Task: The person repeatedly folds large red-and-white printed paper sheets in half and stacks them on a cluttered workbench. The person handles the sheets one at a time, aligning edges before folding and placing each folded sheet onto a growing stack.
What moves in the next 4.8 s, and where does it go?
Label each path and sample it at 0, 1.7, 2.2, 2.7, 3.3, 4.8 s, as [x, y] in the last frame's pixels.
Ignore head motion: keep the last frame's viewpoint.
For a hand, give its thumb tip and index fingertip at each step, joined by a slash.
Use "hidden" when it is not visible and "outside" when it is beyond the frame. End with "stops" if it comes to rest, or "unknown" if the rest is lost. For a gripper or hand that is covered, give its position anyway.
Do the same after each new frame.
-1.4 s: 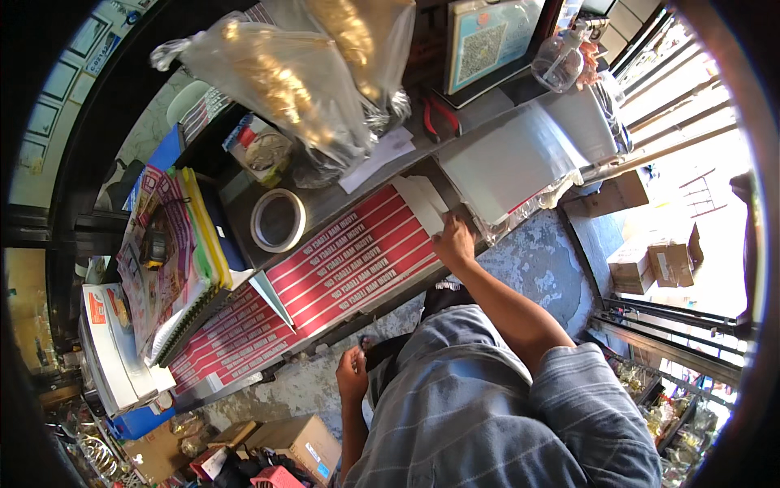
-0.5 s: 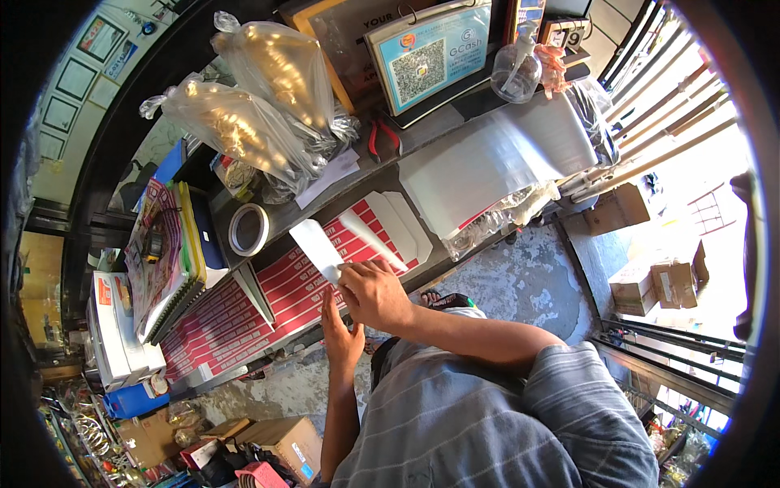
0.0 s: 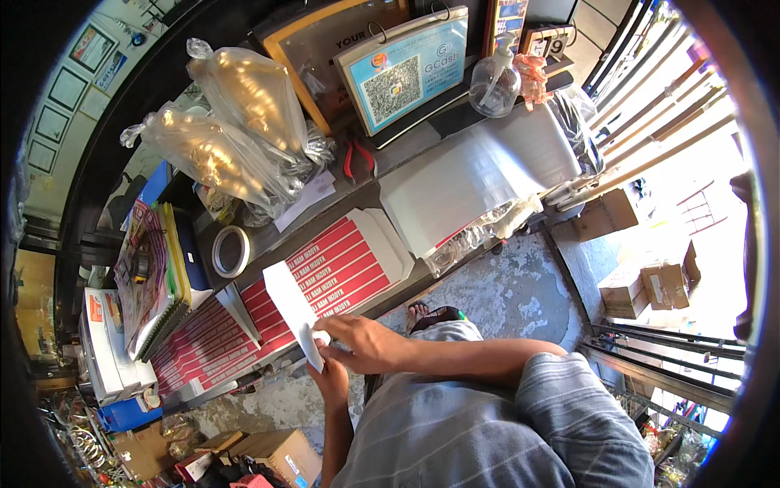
folded white-backed printed sheet: [469, 177] [485, 220] [377, 190] [375, 261] [345, 290] [359, 290]
red-and-white printed sheet: [292, 311] [318, 324] [299, 332] [274, 355] [274, 355] [266, 349]
left hand: [320, 346]/[315, 331] [453, 268]/[432, 243] [373, 293]/[388, 282] [331, 344]/[334, 327] [301, 340]/[286, 340] [422, 286]/[411, 265]
right hand: [331, 355]/[322, 325] [552, 226]/[541, 191] [392, 296]/[384, 258] [396, 303]/[388, 283] [420, 313]/[419, 291] [416, 293]/[415, 276]

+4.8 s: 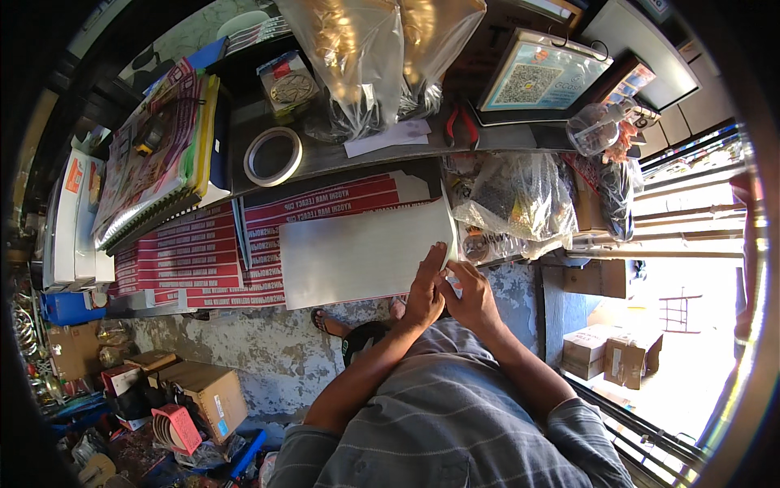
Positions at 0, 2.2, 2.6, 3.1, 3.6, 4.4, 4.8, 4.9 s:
folded white-backed printed sheet: [368, 253] [295, 278] [317, 270] [351, 260] [343, 262] [342, 253] [323, 256] [319, 264]
red-and-white printed sheet: [262, 283] [297, 283] [313, 273] [349, 261] [342, 262] [342, 253] [323, 256] [318, 264]
left hand: [444, 273]/[443, 249] [239, 307]/[244, 299] [264, 311]/[264, 305] [278, 301]/[278, 302] [264, 305]/[260, 309] [292, 301]/[288, 293] [282, 288]/[292, 277] [265, 285]/[291, 270]
right hand: [442, 278]/[446, 260] [380, 283]/[375, 287] [397, 269]/[394, 267] [437, 258]/[454, 242] [419, 287]/[438, 244] [402, 258]/[419, 228] [375, 279]/[363, 247] [354, 311]/[328, 281]

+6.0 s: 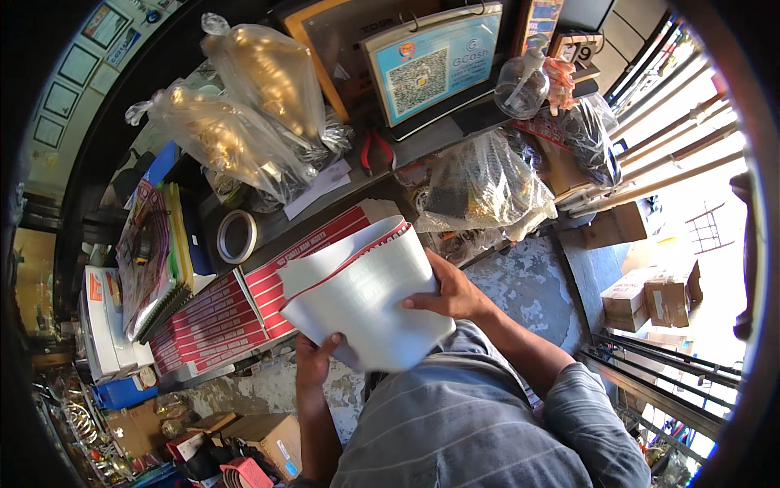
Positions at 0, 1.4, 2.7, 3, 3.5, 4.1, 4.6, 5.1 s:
folded white-backed printed sheet: [368, 299] [482, 181] [502, 159] stops
red-and-white printed sheet: [368, 299] [482, 181] [502, 159] stops
red-and-white printed sheet: [286, 271] [286, 271] [295, 289] [295, 288] [290, 310] [279, 321] [298, 331] [262, 399]
left hand: [334, 333]/[327, 315] [428, 177]/[428, 171] [348, 341]/[335, 333] [347, 333]/[328, 322] [350, 335]/[331, 329] [407, 302]/[392, 268] [447, 318]/[444, 276] [225, 465]/[213, 435]
right hand: [404, 308]/[399, 256] [528, 161]/[534, 136] [406, 251]/[411, 244] [407, 245]/[414, 241] [443, 247]/[445, 248] [419, 268]/[420, 275] [450, 276]/[442, 261] [399, 258]/[409, 241]

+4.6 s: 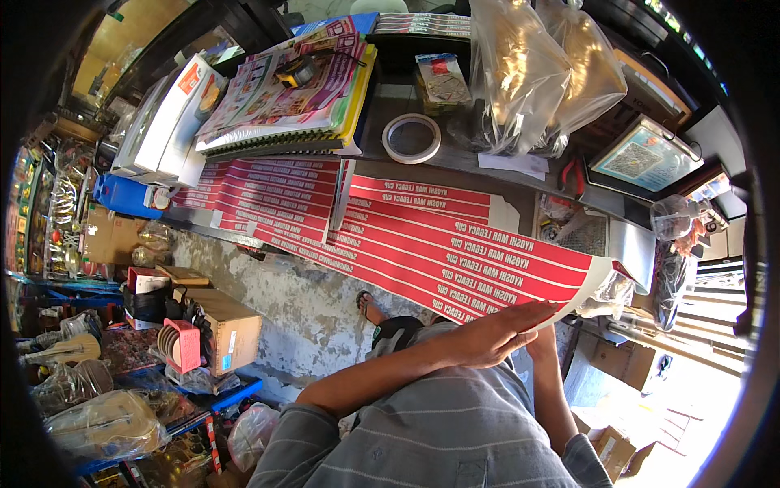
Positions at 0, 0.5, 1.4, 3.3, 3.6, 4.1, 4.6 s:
red-and-white printed sheet: [463, 268] [287, 295] [325, 286] [428, 272] [427, 268] [423, 266] [428, 262]
red-and-white printed sheet: [427, 199] [427, 199] [456, 221] [397, 285] [396, 281] [382, 284] [392, 279]
left hand: [533, 337]/[554, 303] [211, 341]/[222, 302] [273, 340]/[286, 310] [531, 353]/[554, 314] [529, 355]/[556, 303] [529, 335]/[546, 278] [521, 329]/[548, 282]
right hand: [527, 304]/[525, 288] [486, 260]/[502, 252] [481, 260]/[491, 248] [573, 322]/[570, 313] [579, 319]/[564, 312] [587, 318]/[548, 287] [586, 317]/[548, 289]

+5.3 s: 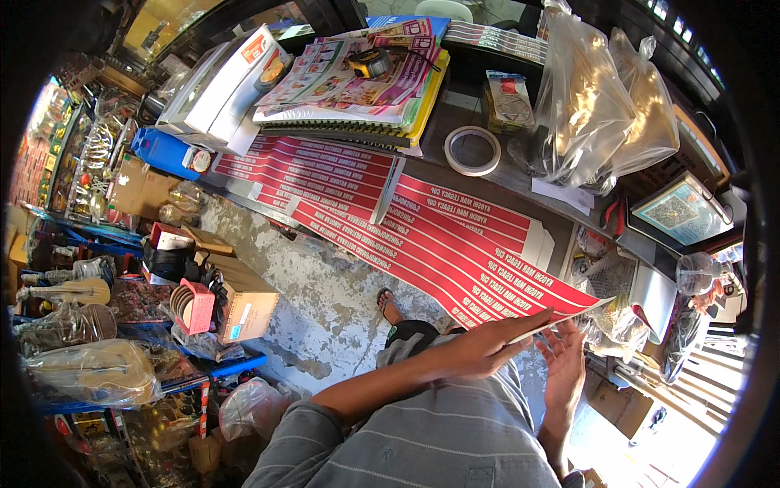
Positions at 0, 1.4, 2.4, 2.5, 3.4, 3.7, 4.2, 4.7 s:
red-and-white printed sheet: [475, 271] [310, 267] [390, 266] [396, 264] [388, 264] [390, 264] [356, 253] [498, 246]
red-and-white printed sheet: [473, 274] [310, 267] [390, 266] [396, 264] [388, 264] [390, 264] [356, 253] [498, 246]
red-and-white printed sheet: [466, 210] [466, 210] [466, 210] [466, 210] [495, 237] [501, 234] [520, 250] [612, 297]
left hand: [532, 348]/[553, 308] [212, 313]/[226, 280] [317, 300]/[336, 272] [318, 302]/[337, 273] [313, 297]/[325, 273] [316, 295]/[328, 271] [257, 317]/[274, 269] [354, 302]/[408, 247]
right hand: [586, 335]/[564, 315] [516, 286]/[532, 279] [520, 283]/[532, 279] [521, 282]/[533, 277] [523, 277]/[532, 279] [529, 275]/[533, 282] [545, 301]/[544, 302] [607, 340]/[601, 343]

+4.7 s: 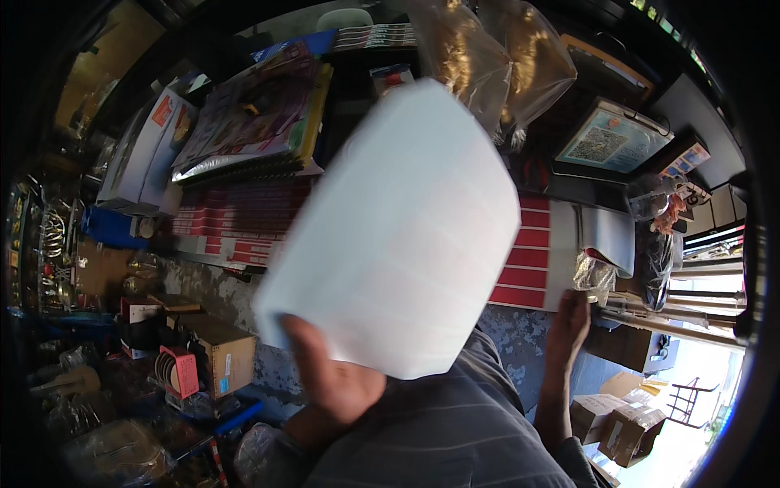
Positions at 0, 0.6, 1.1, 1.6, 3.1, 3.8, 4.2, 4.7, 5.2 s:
red-and-white printed sheet: [396, 238] [276, 281] [362, 260] [300, 337] outside [433, 483] [469, 446] [440, 329] [475, 403]
red-and-white printed sheet: [396, 238] [276, 281] [362, 260] [300, 337] outside [433, 483] [469, 446] [440, 329] [475, 403]
red-and-white printed sheet: [530, 253] [560, 269] [653, 401] outside outside outside outside [195, 455] [355, 465]
left hand: [275, 327]/[308, 264] [168, 356]/[145, 324] [124, 285]/[115, 243] [56, 311]/[62, 265] outside outside/[462, 468] outside [224, 413]/[287, 386] [390, 359]/[408, 362]
right hand: [569, 292]/[564, 297] [649, 319]/[655, 309] [666, 476]/[670, 463] unknown

